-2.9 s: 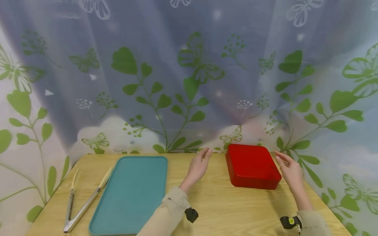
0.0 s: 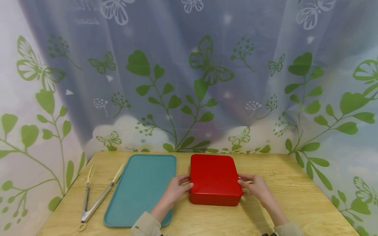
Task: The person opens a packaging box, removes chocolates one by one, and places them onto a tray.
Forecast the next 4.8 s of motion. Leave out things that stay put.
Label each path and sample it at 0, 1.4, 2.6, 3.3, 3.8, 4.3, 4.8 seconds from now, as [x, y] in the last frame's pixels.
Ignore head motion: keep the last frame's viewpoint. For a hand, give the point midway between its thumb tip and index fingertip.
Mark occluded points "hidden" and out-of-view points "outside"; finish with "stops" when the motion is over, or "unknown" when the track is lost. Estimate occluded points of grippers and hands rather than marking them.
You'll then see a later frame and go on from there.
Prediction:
red chocolate box base: [214, 188] [205, 197] stops
red square lid: [215, 174] [203, 185] [204, 177] [200, 171] [201, 163] [203, 169] [203, 177]
left hand: [193, 176] [177, 176] [178, 168] [173, 162] [173, 163] [178, 166] [178, 172]
right hand: [235, 175] [227, 174] [225, 167] [225, 163] [225, 165] [226, 164] [225, 170]

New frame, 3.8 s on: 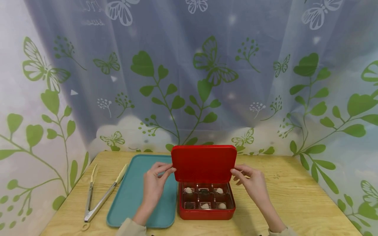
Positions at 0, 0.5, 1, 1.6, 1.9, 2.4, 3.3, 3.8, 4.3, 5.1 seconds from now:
red square lid: [204, 164] [206, 170] [206, 178] [227, 175] [246, 176] [271, 182] [268, 197] stops
left hand: [176, 164] [180, 167] [181, 173] [201, 171] [220, 171] [244, 180] [243, 195] [236, 174] [200, 169] [139, 168]
right hand: [229, 166] [229, 165] [228, 171] [248, 168] [266, 169] [288, 176] [284, 189] [277, 175] [237, 176] [222, 183]

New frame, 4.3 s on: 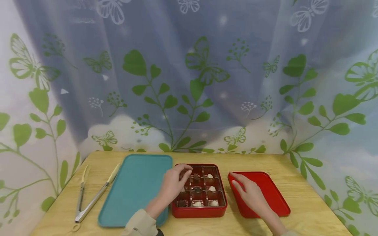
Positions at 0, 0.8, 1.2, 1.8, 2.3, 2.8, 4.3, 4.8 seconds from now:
metal tongs with cream tips: [91, 195] [91, 195] [92, 196] [90, 195] [90, 180] [112, 176] [147, 159] [163, 153]
left hand: [193, 167] [132, 167] [100, 174] [100, 184] [101, 170] [126, 164] [166, 160] [175, 157]
right hand: [229, 174] [215, 181] unknown

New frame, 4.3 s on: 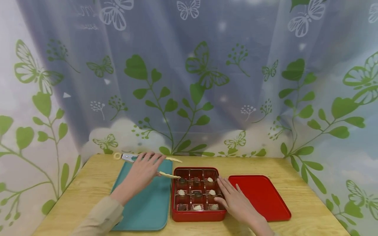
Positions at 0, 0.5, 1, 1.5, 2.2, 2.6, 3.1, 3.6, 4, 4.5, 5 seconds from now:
metal tongs with cream tips: [148, 162] [163, 155] [176, 153] [180, 155] [155, 157] [136, 162] [106, 169] [99, 167] [100, 167] [99, 172] [115, 174]
round dark chocolate: [182, 181] [182, 181] [182, 181] [183, 179] [184, 172] [173, 171] [145, 170] [134, 165] stops
left hand: [166, 163] [175, 160] [183, 159] [183, 161] [172, 162] [157, 164] [129, 165] [120, 162] [121, 162] [122, 163] [139, 167]

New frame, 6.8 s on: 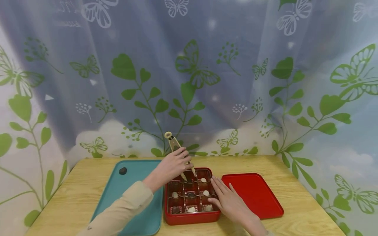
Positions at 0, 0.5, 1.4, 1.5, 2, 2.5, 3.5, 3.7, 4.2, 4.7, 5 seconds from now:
metal tongs with cream tips: [180, 156] [186, 158] [149, 162] [145, 162] [114, 165] [108, 164] [106, 168] [105, 173] [130, 171] [158, 162] [174, 161]
rectangular brown chocolate: [190, 181] [190, 181] [183, 169] [179, 168] [150, 167] [140, 167] stops
left hand: [187, 162] [189, 164] [166, 162] [163, 162] [136, 161] [129, 162] [127, 163] [130, 163] [151, 164] [175, 161] [187, 162]

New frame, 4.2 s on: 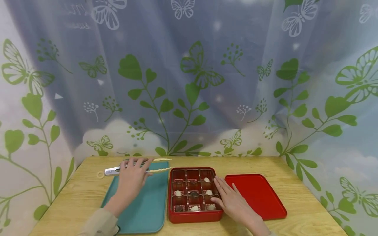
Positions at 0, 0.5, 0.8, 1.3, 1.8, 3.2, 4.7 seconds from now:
metal tongs with cream tips: [135, 169] [163, 161] [178, 160] [198, 155] [204, 158] [136, 160] [127, 165]
round white chocolate: [207, 180] [207, 180] [207, 180] [207, 180] [208, 179] [173, 164] [162, 166]
left hand: [156, 163] [179, 160] [191, 161] [204, 161] [207, 166] [159, 158] [147, 162]

